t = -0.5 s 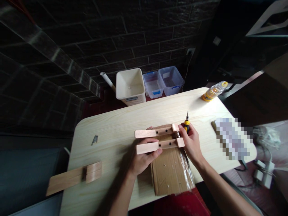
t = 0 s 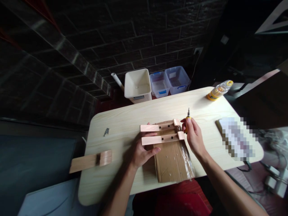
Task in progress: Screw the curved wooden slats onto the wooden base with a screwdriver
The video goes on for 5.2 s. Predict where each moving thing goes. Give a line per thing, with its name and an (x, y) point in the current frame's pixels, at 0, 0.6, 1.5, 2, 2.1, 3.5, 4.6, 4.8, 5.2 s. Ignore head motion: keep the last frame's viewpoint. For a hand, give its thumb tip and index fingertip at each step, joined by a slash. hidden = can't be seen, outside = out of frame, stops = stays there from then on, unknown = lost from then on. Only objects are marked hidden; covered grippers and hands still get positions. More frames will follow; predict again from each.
yellow and black screwdriver: (189, 118) (191, 130) (192, 134) (189, 131) stops
left hand: (159, 149)/(155, 135) (141, 170)/(143, 169) (107, 134)/(104, 132) (107, 134)/(103, 132) (107, 134)/(103, 132) (181, 141)/(183, 136) (146, 160)/(143, 159) (149, 179)/(147, 178) (153, 198)/(134, 175)
right hand: (188, 119)/(182, 126) (187, 131)/(192, 131) (188, 127)/(192, 129) (187, 126)/(190, 125) (188, 126)/(190, 124) (190, 139)/(189, 131) (192, 123)/(190, 118) (188, 127)/(186, 122) (182, 130)/(181, 125)

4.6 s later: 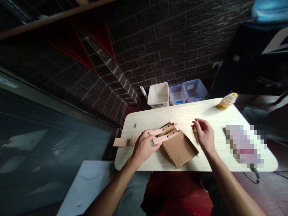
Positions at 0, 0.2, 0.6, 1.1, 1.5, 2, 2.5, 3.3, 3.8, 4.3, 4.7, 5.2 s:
wooden base with two curved slats attached: (177, 145) (176, 145) (176, 146) (175, 142) (177, 139) (177, 140) (177, 141) (178, 141) (176, 141) stops
left hand: (159, 143)/(157, 142) (160, 155)/(158, 153) (161, 168)/(150, 149) unknown
right hand: (195, 122)/(195, 119) (191, 125)/(192, 123) (188, 128)/(188, 125) (183, 123)/(184, 120) (191, 116)/(191, 113) (175, 132)/(173, 128) (175, 131)/(173, 127) (174, 132)/(171, 128) (173, 134)/(171, 131) (175, 133)/(174, 131) (172, 137)/(168, 134) (170, 139)/(167, 135)

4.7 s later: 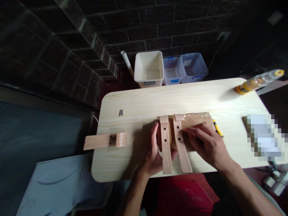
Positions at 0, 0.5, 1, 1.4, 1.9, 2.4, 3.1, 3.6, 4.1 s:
right hand: (190, 136)/(184, 131) (187, 138)/(183, 133) (187, 139)/(183, 133) (187, 139)/(183, 133) (187, 138)/(182, 133) (187, 138)/(182, 134) (187, 138)/(182, 134) (193, 146)/(188, 146) (191, 148)/(188, 150)

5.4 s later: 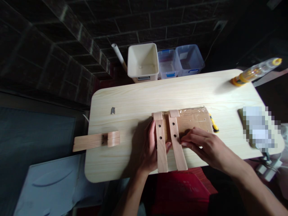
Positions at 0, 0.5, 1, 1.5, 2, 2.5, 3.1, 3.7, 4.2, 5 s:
yellow and black screwdriver: (214, 125) (214, 125) (214, 125) (214, 125) (214, 125) (217, 116) (224, 118) (207, 112) (212, 110) (221, 110)
small dark screw: hidden (178, 134) (179, 125) (178, 135) (176, 133) (177, 134) stops
left hand: (170, 144)/(154, 121) (159, 150)/(155, 126) (144, 145)/(152, 132) (176, 139)/(174, 136) (172, 136)/(176, 132) (173, 135)/(178, 133) (173, 138)/(175, 135) (172, 136)/(176, 134) (173, 136)/(179, 136) (173, 135)/(180, 134)
right hand: (185, 145)/(181, 147) (190, 140)/(182, 137) (189, 129)/(180, 127) (186, 135)/(182, 133) (221, 117)/(224, 117) (213, 122)/(218, 124) (228, 103)/(220, 113) (196, 112)/(198, 115) (200, 106)/(197, 114) (204, 105)/(200, 114)

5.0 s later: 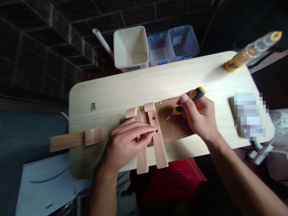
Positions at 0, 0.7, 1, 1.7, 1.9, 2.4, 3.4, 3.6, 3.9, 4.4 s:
yellow and black screwdriver: (186, 103) (182, 105) (174, 108) (169, 110) (171, 110) (165, 114) (181, 110) (181, 110) (183, 109) (180, 111)

